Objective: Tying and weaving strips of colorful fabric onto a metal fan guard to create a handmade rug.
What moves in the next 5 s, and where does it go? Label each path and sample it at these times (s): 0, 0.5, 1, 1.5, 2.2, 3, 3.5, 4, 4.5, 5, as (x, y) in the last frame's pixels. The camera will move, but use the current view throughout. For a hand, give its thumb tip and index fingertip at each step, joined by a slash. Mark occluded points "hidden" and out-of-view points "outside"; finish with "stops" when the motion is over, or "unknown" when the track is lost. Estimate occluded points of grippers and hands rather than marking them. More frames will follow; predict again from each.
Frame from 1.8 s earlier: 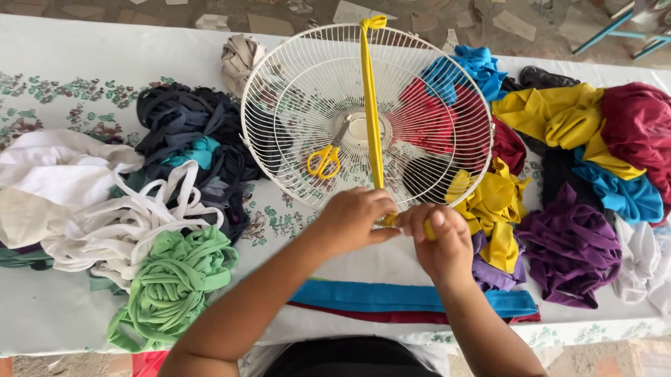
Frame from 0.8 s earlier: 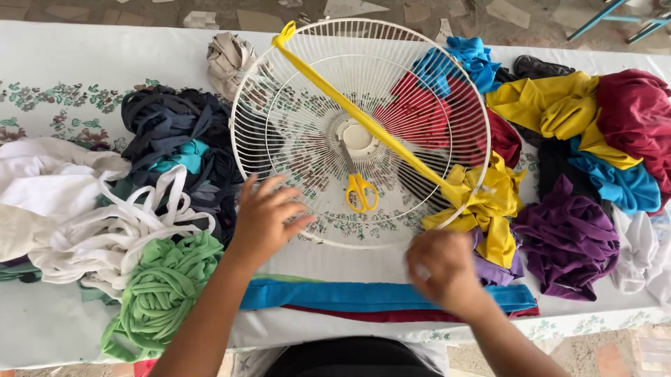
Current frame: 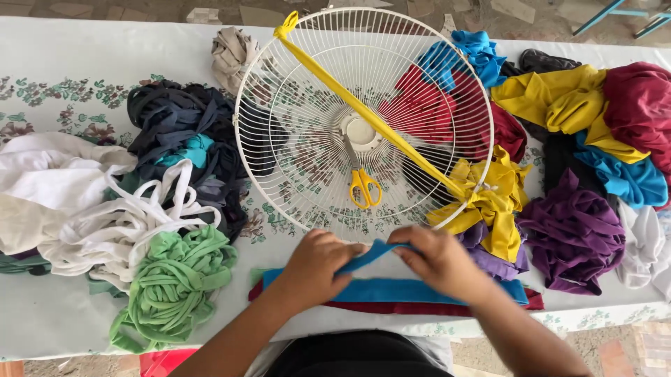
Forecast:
blue fabric strip: (380, 251) (389, 171) (349, 214) (336, 120) (347, 158) (363, 152) (361, 147) (340, 105) (344, 115) (345, 123)
maroon fabric strip: (393, 308) (393, 308) (346, 270) (302, 242) stops
light green fabric strip: (258, 274) (258, 274) (359, 257) (301, 226) stops
left hand: (354, 276)/(365, 245) (263, 220)/(273, 203) (225, 235)/(233, 203) (184, 143)/(185, 141) (173, 170)/(189, 155) (291, 211)/(290, 218) (283, 213)/(284, 222) (284, 209)/(279, 212) (284, 207)/(282, 212) (287, 217)/(283, 214)
right hand: (397, 255)/(393, 241) (517, 93)/(509, 72) (454, 136)/(439, 125) (520, 82)/(507, 81) (519, 88)/(503, 91) (452, 76)/(456, 49) (386, 149)/(366, 141) (385, 72)/(374, 50) (306, 156)/(287, 129) (283, 223)/(270, 204)

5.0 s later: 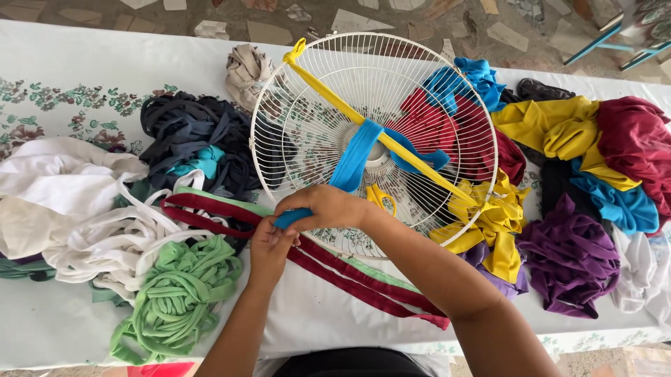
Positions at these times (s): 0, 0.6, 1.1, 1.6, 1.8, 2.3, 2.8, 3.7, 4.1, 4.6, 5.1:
blue fabric strip: (362, 141) (362, 141) (362, 141) (364, 140) (363, 141) (363, 140) (362, 142) (363, 141) (364, 140) (364, 145) (376, 155)
left hand: (291, 228)/(288, 224) (295, 229)/(290, 216) (301, 232)/(293, 220) (302, 232)/(298, 225) (300, 231)/(296, 223) (300, 230)/(296, 220) (295, 232)/(293, 219) (304, 232)/(304, 225) (307, 237)/(306, 228) (298, 248)/(293, 243) (286, 238)/(294, 226)
right hand: (290, 234)/(277, 215) (309, 220)/(302, 213) (311, 227)/(305, 224) (311, 228)/(299, 219) (311, 230)/(298, 221) (313, 216)/(306, 210) (307, 225)/(298, 218) (322, 223)/(312, 223) (320, 227)/(312, 226) (325, 233)/(302, 224) (349, 243)/(352, 237)

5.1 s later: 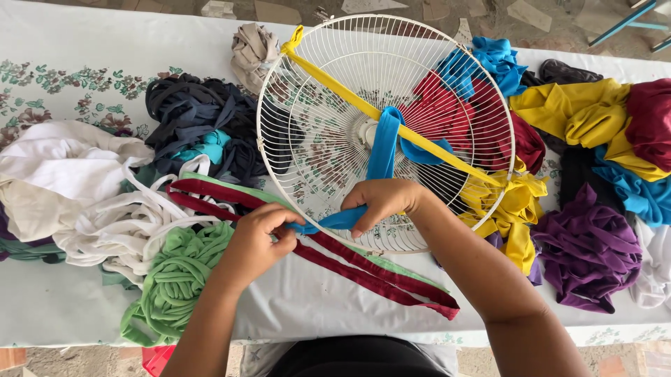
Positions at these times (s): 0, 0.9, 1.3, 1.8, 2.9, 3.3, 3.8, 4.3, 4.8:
blue fabric strip: (385, 147) (381, 158) (379, 159) (380, 160) (375, 161) (374, 162) (379, 154) stops
left hand: (290, 231)/(298, 219) (322, 216)/(318, 203) (322, 226)/(321, 198) (325, 224)/(323, 208) (314, 228)/(317, 212) (323, 231)/(326, 217) (315, 227)/(319, 209) (311, 226)/(312, 205) (299, 229)/(299, 222)
right hand: (354, 237)/(358, 231) (326, 218)/(321, 225) (324, 214)/(326, 218) (327, 203)/(321, 217) (333, 247)/(330, 239) (338, 240)/(338, 233) (319, 205)/(315, 204) (325, 233)/(322, 214) (319, 223)/(311, 220)

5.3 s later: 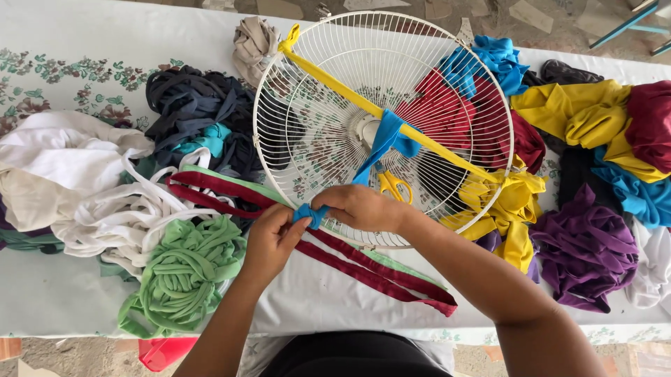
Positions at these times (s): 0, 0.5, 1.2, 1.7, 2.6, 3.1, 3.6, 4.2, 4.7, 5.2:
white metal fan guard: (379, 131) (376, 126) (398, 111) (373, 121) (378, 117) (379, 117) (381, 113) (382, 120) stops
yellow fabric strip: (385, 117) (384, 111) (404, 103) (376, 118) (377, 100) (380, 101) (382, 95) (384, 102) stops
yellow-handled scissors: (391, 183) (391, 183) (377, 180) (322, 147) (346, 90) (361, 79) stops
blue fabric strip: (379, 150) (383, 138) (349, 135) (359, 97) (383, 106) (384, 103) (379, 90) (386, 102) (389, 114) (381, 118)
left hand: (308, 224)/(292, 230) (249, 213)/(256, 230) (358, 238)/(373, 224) (270, 174)/(278, 166) (288, 186)/(299, 182) (391, 153)/(389, 142) (379, 124)/(392, 123) (395, 185)/(396, 187) (405, 238)/(397, 232) (374, 214)/(371, 200)
right hand: (327, 217)/(313, 207) (352, 186)/(361, 179) (347, 139)/(345, 127) (449, 124)/(441, 104) (422, 213)/(422, 199) (412, 214)/(408, 215) (418, 146)/(412, 142) (461, 110)/(459, 91) (438, 143)/(437, 123) (474, 164)/(469, 154)

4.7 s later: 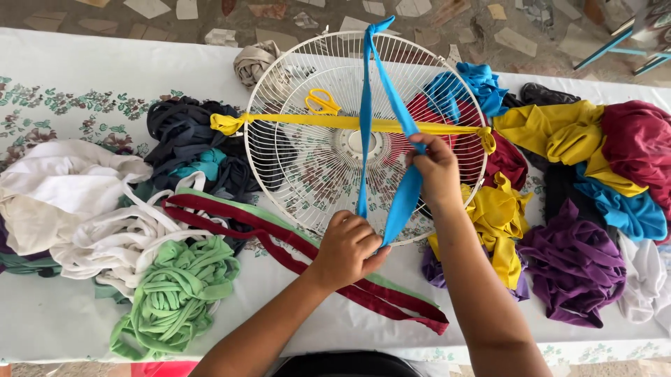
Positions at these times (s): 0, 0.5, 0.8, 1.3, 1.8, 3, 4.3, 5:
blue fabric strip: (369, 131) (359, 136) (373, 134) (366, 132) (367, 137) (382, 125) (376, 128) (360, 142)
left hand: (387, 250)/(379, 245) (357, 227)/(354, 214) (377, 251)/(369, 247) (375, 251)/(365, 243) (361, 249)/(361, 261) (342, 234)/(351, 236) (344, 238)/(348, 238) (367, 286)/(359, 282)
right hand: (419, 158)/(416, 138) (449, 177)/(443, 167) (427, 194)/(425, 184) (381, 250)/(375, 219) (373, 240)/(358, 209) (358, 228)/(354, 223) (362, 236)/(346, 236) (369, 247)/(358, 231)

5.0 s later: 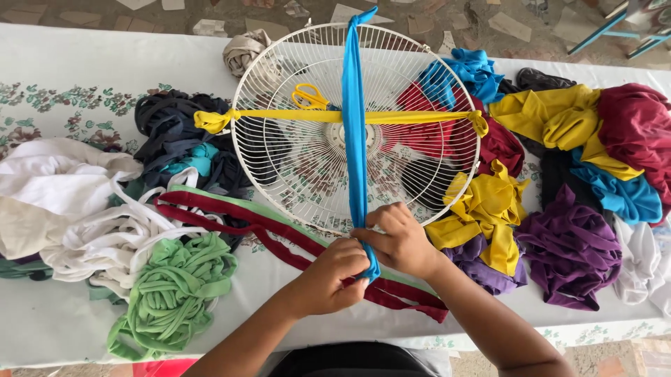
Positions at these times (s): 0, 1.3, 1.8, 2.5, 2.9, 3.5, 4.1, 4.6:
blue fabric strip: (354, 136) (352, 131) (354, 125) (357, 119) (356, 119) (353, 122) (358, 125) (361, 127)
left hand: (366, 283)/(357, 278) (353, 235)/(359, 214) (316, 220)/(312, 224) (337, 223)/(334, 215) (338, 223)/(337, 210) (361, 268)/(354, 267) (295, 220)/(291, 216) (255, 208)/(252, 201)
right hand: (367, 243)/(355, 227) (380, 194)/(382, 188) (356, 223)/(354, 215) (354, 221)/(345, 219) (354, 190)/(348, 192) (356, 159)/(368, 167) (365, 216)/(368, 216) (397, 223)/(385, 202)

